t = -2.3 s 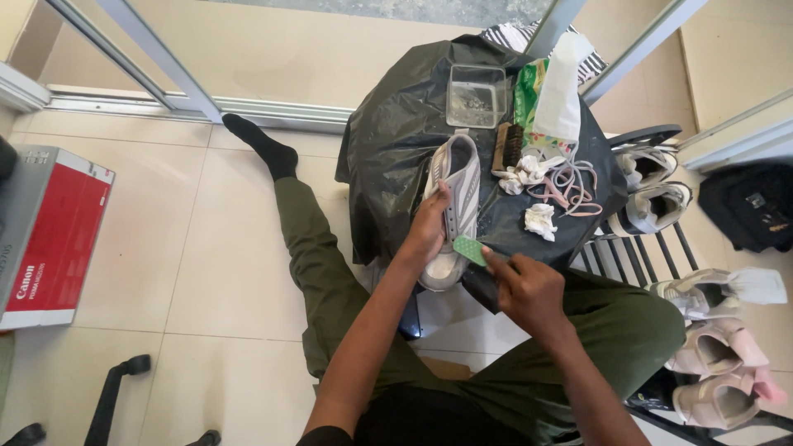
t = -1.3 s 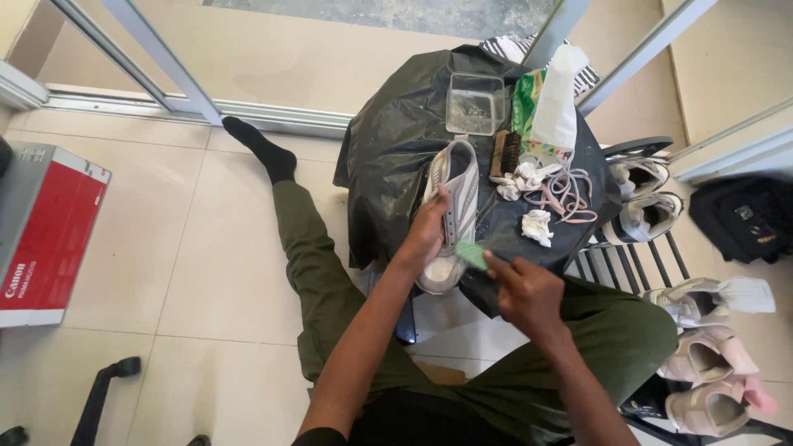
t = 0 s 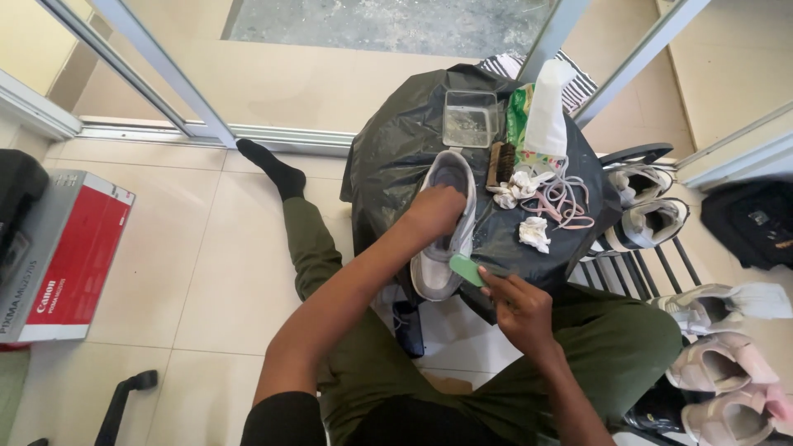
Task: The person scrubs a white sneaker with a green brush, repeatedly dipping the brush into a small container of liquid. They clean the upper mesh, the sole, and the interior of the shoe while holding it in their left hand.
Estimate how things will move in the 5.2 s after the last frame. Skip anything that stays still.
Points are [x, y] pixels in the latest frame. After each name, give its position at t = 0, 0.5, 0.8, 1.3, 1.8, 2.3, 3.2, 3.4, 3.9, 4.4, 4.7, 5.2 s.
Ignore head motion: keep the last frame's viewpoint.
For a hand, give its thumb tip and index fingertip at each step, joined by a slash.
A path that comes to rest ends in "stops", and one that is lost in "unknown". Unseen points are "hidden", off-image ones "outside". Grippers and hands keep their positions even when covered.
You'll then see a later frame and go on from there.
green scrub brush: [475, 274] [479, 278] [483, 277] [487, 277] [490, 276] [481, 282] [459, 284] [497, 251] [484, 266] [469, 296] [480, 276] [460, 296]
left hand: [451, 215]/[453, 213] [455, 220]/[451, 215] [461, 209]/[458, 208] [457, 253]/[466, 221] [443, 258]/[464, 229] [464, 255]/[455, 248] [471, 244]/[459, 235] [470, 242]/[458, 232] [468, 244]/[459, 235] stops
right hand: [485, 286]/[479, 276] [489, 291]/[483, 275] [490, 289]/[484, 273] [492, 289]/[496, 269] [494, 286]/[497, 271] [489, 289]/[489, 272] [461, 293]/[468, 285] [500, 260]/[506, 255] [490, 271]/[495, 269] [468, 304]/[477, 296] [481, 284]/[491, 275] [461, 304]/[469, 295]

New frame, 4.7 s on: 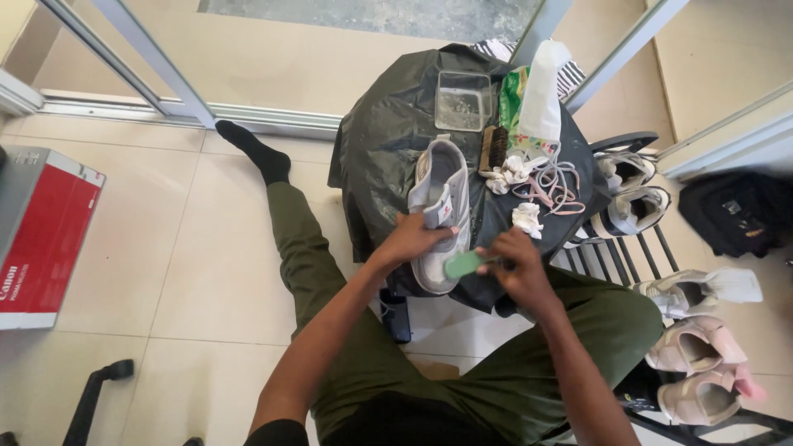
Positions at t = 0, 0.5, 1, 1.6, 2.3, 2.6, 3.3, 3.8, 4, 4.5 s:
green scrub brush: [473, 261] [453, 281] [462, 261] [473, 256] [473, 255] [472, 254] [476, 253] [475, 254] [481, 249] [489, 242]
left hand: [458, 232]/[448, 215] [460, 234]/[452, 218] [465, 234]/[453, 220] [455, 221]/[471, 206] [468, 232]/[478, 204] [443, 200]/[444, 180] [444, 201]/[476, 136] [451, 199]/[490, 145] [454, 221]/[467, 194] [450, 235]/[480, 222]
right hand: [474, 269]/[484, 260] [454, 289]/[462, 280] [465, 270]/[472, 261] [473, 263]/[479, 252] [473, 263]/[478, 251] [474, 262]/[478, 250] [476, 261]/[483, 251] [476, 262]/[480, 251] [483, 258]/[489, 245] [490, 253]/[498, 241]

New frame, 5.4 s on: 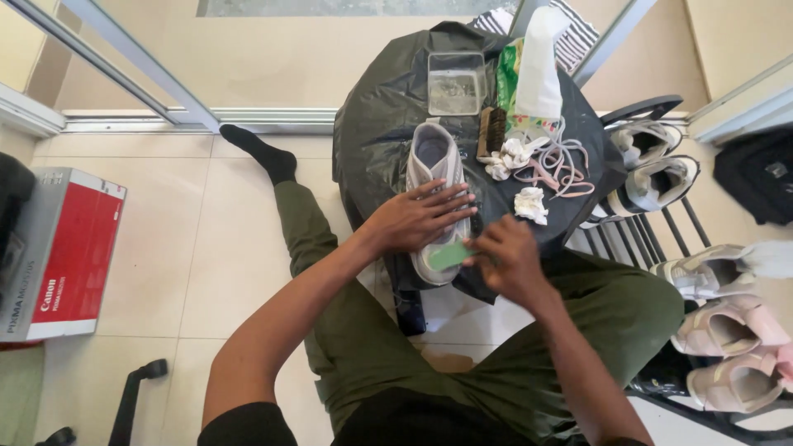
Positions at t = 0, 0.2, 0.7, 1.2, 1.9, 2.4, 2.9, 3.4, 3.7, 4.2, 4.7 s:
green scrub brush: [460, 253] [472, 235] [460, 252] [473, 233] [470, 242] [467, 245] [474, 236] [476, 235] [484, 225] [488, 233] [508, 235]
left hand: [450, 226]/[475, 210] [448, 224]/[475, 208] [450, 221]/[476, 203] [450, 222]/[472, 204] [450, 219]/[471, 202] [453, 184]/[439, 143] [468, 180]/[440, 167] [453, 152]/[439, 154] [449, 148]/[437, 151] [454, 143]/[442, 149] [444, 142]/[434, 152]
right hand: [464, 261]/[473, 254] [482, 241]/[488, 236] [465, 256]/[473, 252] [485, 238]/[485, 234] [481, 241]/[484, 242] [477, 251]/[483, 244] [478, 241]/[486, 235] [480, 241]/[487, 231] [488, 232]/[493, 223] [493, 239]/[500, 231] [511, 245]/[525, 237]

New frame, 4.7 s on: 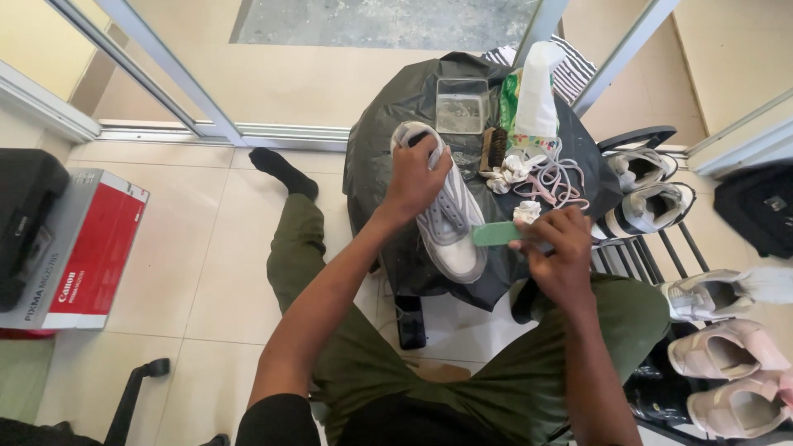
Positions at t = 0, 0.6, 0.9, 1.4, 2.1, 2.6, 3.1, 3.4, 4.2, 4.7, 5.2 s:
white sneaker: [442, 204] [423, 215] [420, 206] stops
green scrub brush: [504, 233] [500, 129] [462, 89] [453, 91] [450, 92] [449, 97] [451, 97] [463, 90] [489, 100] [493, 110] [453, 233]
left hand: [449, 148]/[440, 158] [438, 163]/[427, 170] [445, 165]/[436, 163] [450, 163]/[441, 156] [449, 161]/[441, 153] [450, 159]/[440, 154] [450, 161]/[441, 154] [449, 160]/[439, 154] [449, 168]/[438, 160] stops
right hand: [507, 242]/[520, 235] [502, 144]/[513, 129] [468, 96]/[466, 87] [458, 95]/[457, 94] [456, 102]/[460, 106] [458, 111]/[463, 112] [460, 109]/[464, 110] [467, 89]/[469, 92] [493, 104]/[493, 109] [498, 111]/[495, 117] [458, 240]/[463, 237]

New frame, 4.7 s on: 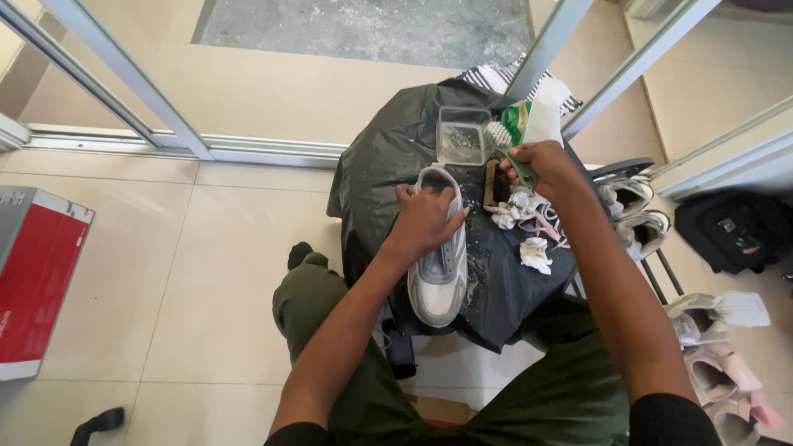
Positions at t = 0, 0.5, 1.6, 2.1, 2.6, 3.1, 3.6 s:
green scrub brush: [507, 149] [476, 287] [468, 277] [448, 301] [491, 268] [458, 307] [488, 281]
right hand: [512, 151]/[508, 156] [482, 294]/[487, 291] [482, 278]/[491, 289] [455, 298]/[469, 309] [494, 272]/[512, 275] [473, 319]/[485, 314] [494, 284]/[510, 293]

